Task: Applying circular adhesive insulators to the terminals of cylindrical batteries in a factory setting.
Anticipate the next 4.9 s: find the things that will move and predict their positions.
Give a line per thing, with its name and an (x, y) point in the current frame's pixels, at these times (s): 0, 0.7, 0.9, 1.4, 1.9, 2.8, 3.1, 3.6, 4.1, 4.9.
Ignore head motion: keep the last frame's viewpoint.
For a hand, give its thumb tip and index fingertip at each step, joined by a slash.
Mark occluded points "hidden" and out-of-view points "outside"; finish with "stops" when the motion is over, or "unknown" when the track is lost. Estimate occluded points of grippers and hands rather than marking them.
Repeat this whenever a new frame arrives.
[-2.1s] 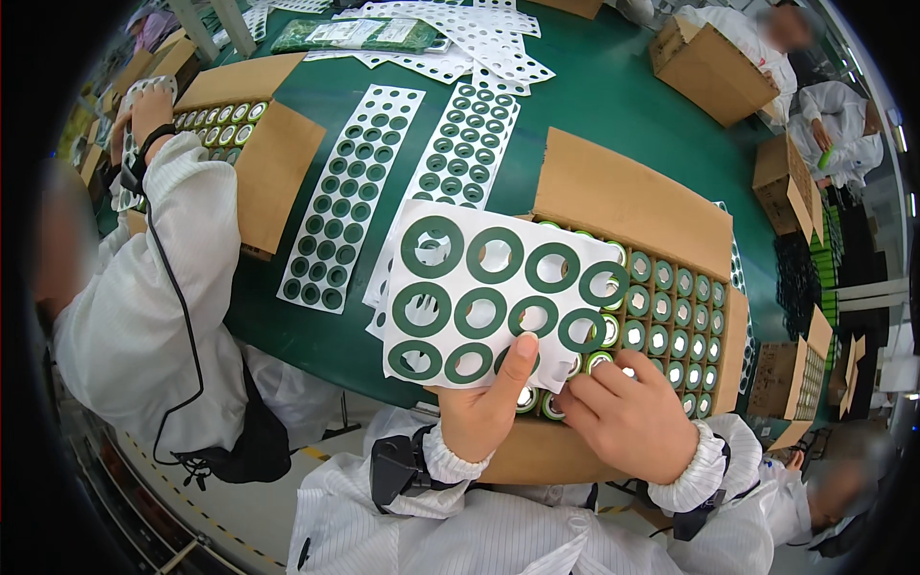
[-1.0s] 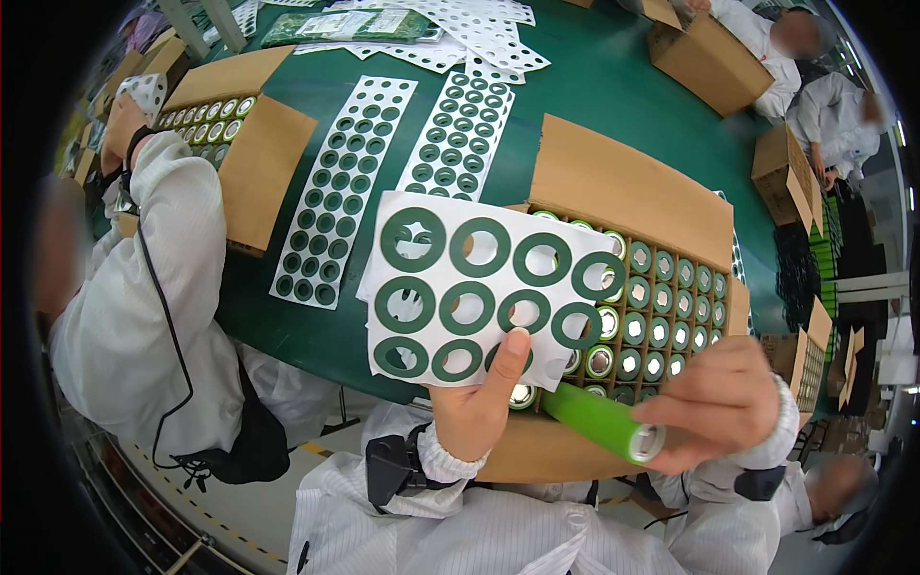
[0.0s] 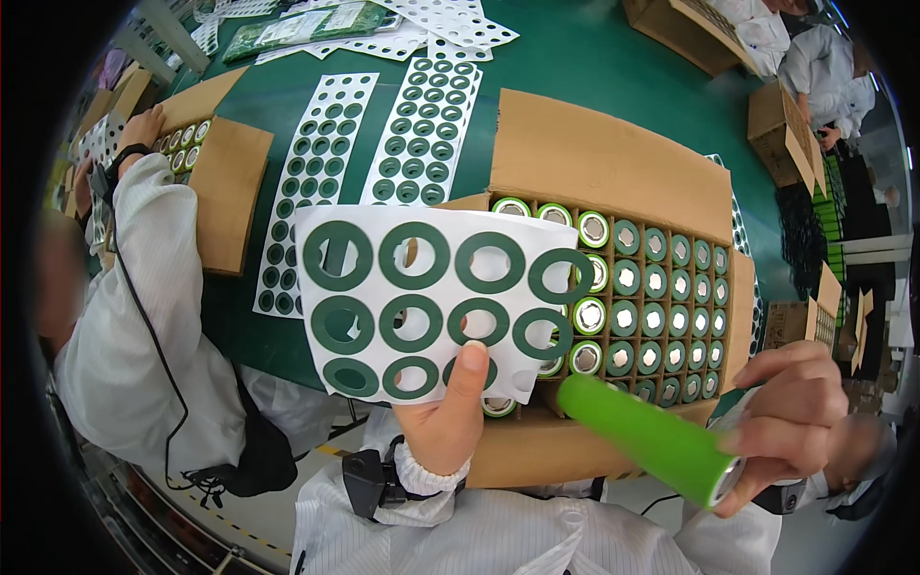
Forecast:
white sheet of green ring stickers: (436, 305) (445, 300) (448, 299) (462, 320) (449, 303) (435, 311) stops
green cylindrical battery: (650, 438) (564, 438) (545, 410) (580, 402) stops
green insulator ring: (542, 333) (551, 331) (553, 332) (560, 344) (573, 423) (571, 399) stops
green insulator ring: (561, 276) (573, 274) (575, 276) (582, 296) (567, 288) (553, 290) stops
green insulator ring: (477, 322) (491, 320) (493, 320) (501, 333) (492, 322) (478, 325) stops
green insulator ring: (490, 262) (508, 260) (510, 261) (525, 280) (512, 268) (494, 272) stops
left hand: (468, 359)/(432, 299) (487, 355)/(464, 304) (489, 354)/(468, 303) (498, 360)/(478, 320) (488, 348)/(464, 308) (471, 354)/(429, 297) (466, 353)/(425, 300) (475, 352)/(429, 302) stops
right hand: (692, 520)/(727, 432) (596, 453)/(593, 428) (573, 422)/(575, 394) (601, 343)/(612, 335) (605, 405)/(616, 403) (596, 400)/(603, 398) stops

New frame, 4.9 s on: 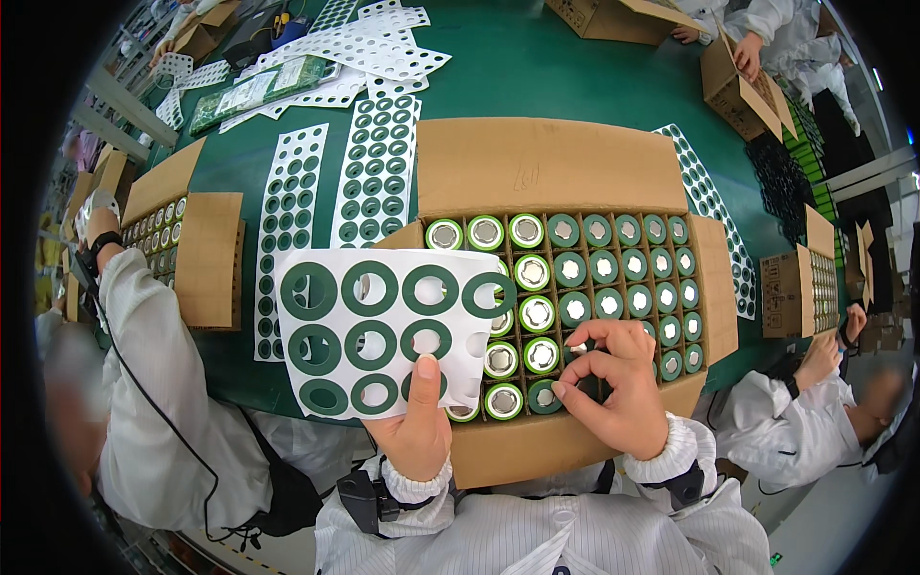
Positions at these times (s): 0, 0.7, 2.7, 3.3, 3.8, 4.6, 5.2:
white sheet of green ring stickers: (385, 335) (386, 335) (399, 322) (401, 321) (390, 330) (398, 323) (418, 334)
green insulator ring: (489, 295) (490, 296) (506, 400) stops
green insulator ring: (425, 341) (427, 340) (441, 340) (442, 338) (433, 346) (439, 339) (456, 349)
green insulator ring: (430, 289) (431, 289) (457, 289) (459, 289) (447, 294) (454, 288) (487, 307)
left hand: (430, 365)/(380, 327) (429, 366)/(378, 327) (439, 367)/(393, 325) (420, 346)/(377, 311) (431, 367)/(388, 331) (436, 366)/(394, 323) (450, 364)/(406, 326)
right hand: (567, 391)/(576, 389) (567, 392)/(575, 394) (528, 397)/(537, 391) (527, 395)/(536, 389) (521, 401)/(530, 394) (526, 394)/(535, 390) (528, 371)/(539, 337)

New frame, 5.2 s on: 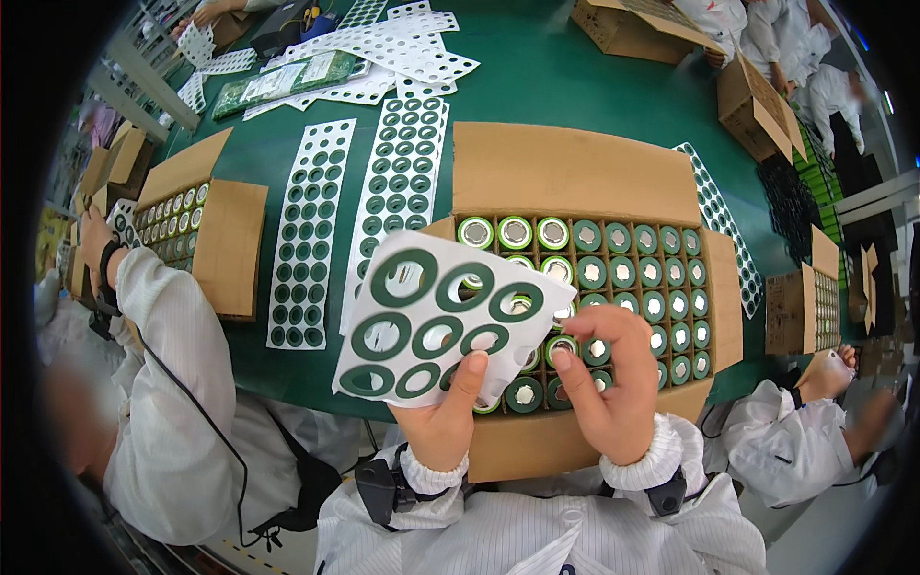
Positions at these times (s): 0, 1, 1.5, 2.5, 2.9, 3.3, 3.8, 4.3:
white sheet of green ring stickers: (448, 325) (473, 345) (477, 336) (479, 346) (465, 341) (441, 345) (458, 338) (409, 345)
left hand: (477, 355)/(437, 316) (519, 398)/(492, 334) (361, 410)/(410, 325) (511, 384)/(511, 349) (487, 369)/(478, 341) (485, 367)/(472, 334) (460, 363)/(442, 326) (436, 352)/(416, 319)
right hand: (550, 366)/(564, 332) (539, 320)/(547, 312) (556, 311)/(553, 294) (562, 316)/(547, 286) (548, 319)/(535, 289) (510, 352)/(509, 315) (518, 333)/(510, 331) (491, 369)/(492, 330)

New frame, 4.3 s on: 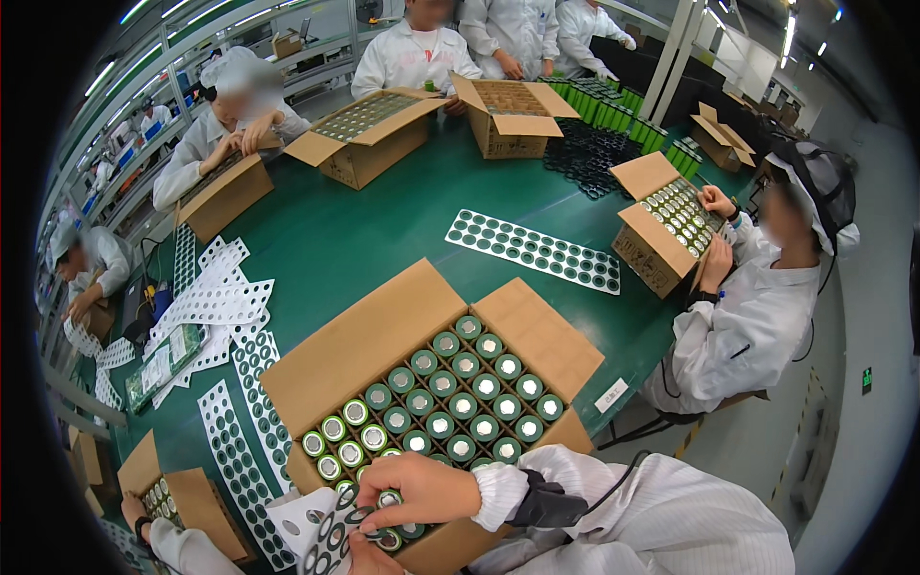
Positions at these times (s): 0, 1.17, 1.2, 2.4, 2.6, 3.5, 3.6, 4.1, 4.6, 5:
white sheet of green ring stickers: (322, 532) (337, 500) (337, 501) (305, 519) stops
green insulator ring: hidden (374, 513) (374, 512) (395, 535) stops
green insulator ring: hidden (372, 481) (372, 480) (339, 495) stops
green insulator ring: hidden (357, 447) (357, 447) (311, 464) stops
left hand: (350, 525)/(325, 511) (368, 518)/(329, 510) (368, 518)/(329, 510) (345, 531)/(306, 524) stops
right hand: (370, 523)/(359, 498) (395, 503)/(395, 495) (395, 503)/(395, 495) (414, 521)/(417, 514) stops

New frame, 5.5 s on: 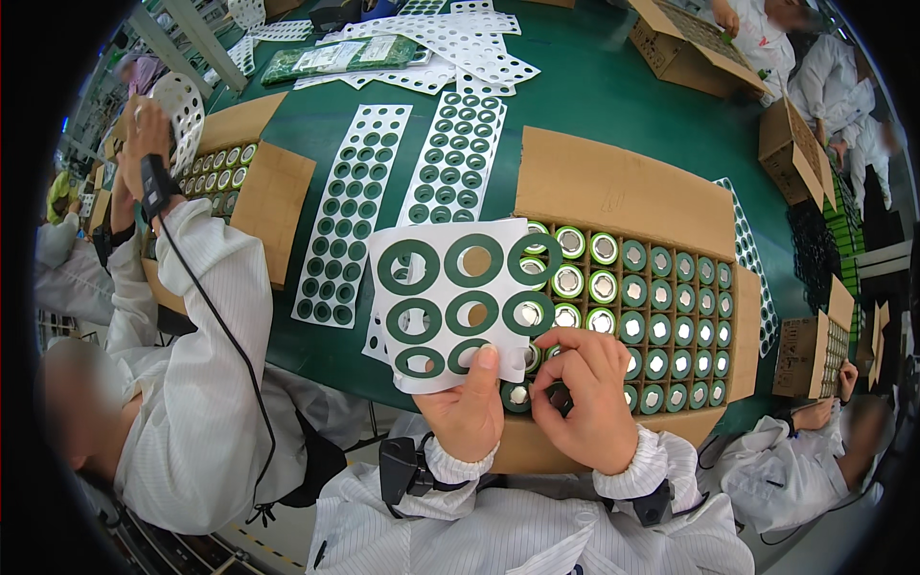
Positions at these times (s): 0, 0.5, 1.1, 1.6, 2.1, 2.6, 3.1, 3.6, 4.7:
white sheet of green ring stickers: (451, 305) (485, 315) (435, 310) (432, 309) (430, 308) (431, 311) (436, 311) (438, 310) (461, 310)
green insulator ring: (528, 313) (554, 323) (522, 356) (523, 356) (522, 356) (521, 357) (525, 359) hidden hidden
green insulator ring: (535, 259) (571, 273) (515, 257) (513, 257) (510, 258) (513, 259) (519, 262) (523, 260) (546, 263)
left hand: (485, 359)/(441, 314) (509, 360)/(473, 320) (470, 355)/(418, 316) unknown
right hand: (547, 394)/(550, 384) (579, 335)/(586, 323) (538, 363)/(549, 359) (537, 356)/(547, 354) (535, 354)/(544, 355) (537, 356)/(544, 352) (541, 357)/(550, 358) (534, 380)/(543, 370) (538, 373)/(533, 354)

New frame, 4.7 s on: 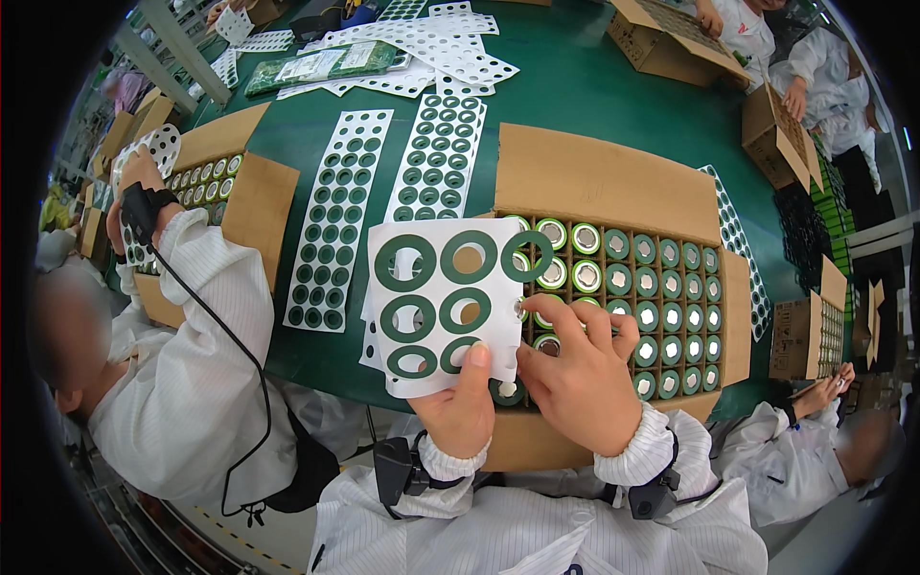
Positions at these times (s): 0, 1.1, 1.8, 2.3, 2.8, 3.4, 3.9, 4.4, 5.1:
white sheet of green ring stickers: (444, 306) (470, 309) (459, 310) (460, 308) (461, 309) (463, 309) (457, 309) (499, 348) (512, 341)
green insulator ring: (526, 256) (577, 313) (545, 353) (546, 352) (544, 353) (545, 354) (543, 352) hidden hidden
left hand: (482, 352)/(431, 309) (496, 354)/(463, 318) (489, 357)/(441, 311) (486, 359)/(439, 308) unknown
right hand: (525, 367)/(519, 348) (606, 314)/(616, 309) (564, 350)/(572, 345) (565, 350)/(573, 348) (565, 349)/(575, 347) (568, 351)/(576, 349) (566, 365)/(567, 356) (585, 367)/(592, 334) (603, 342)/(598, 321)

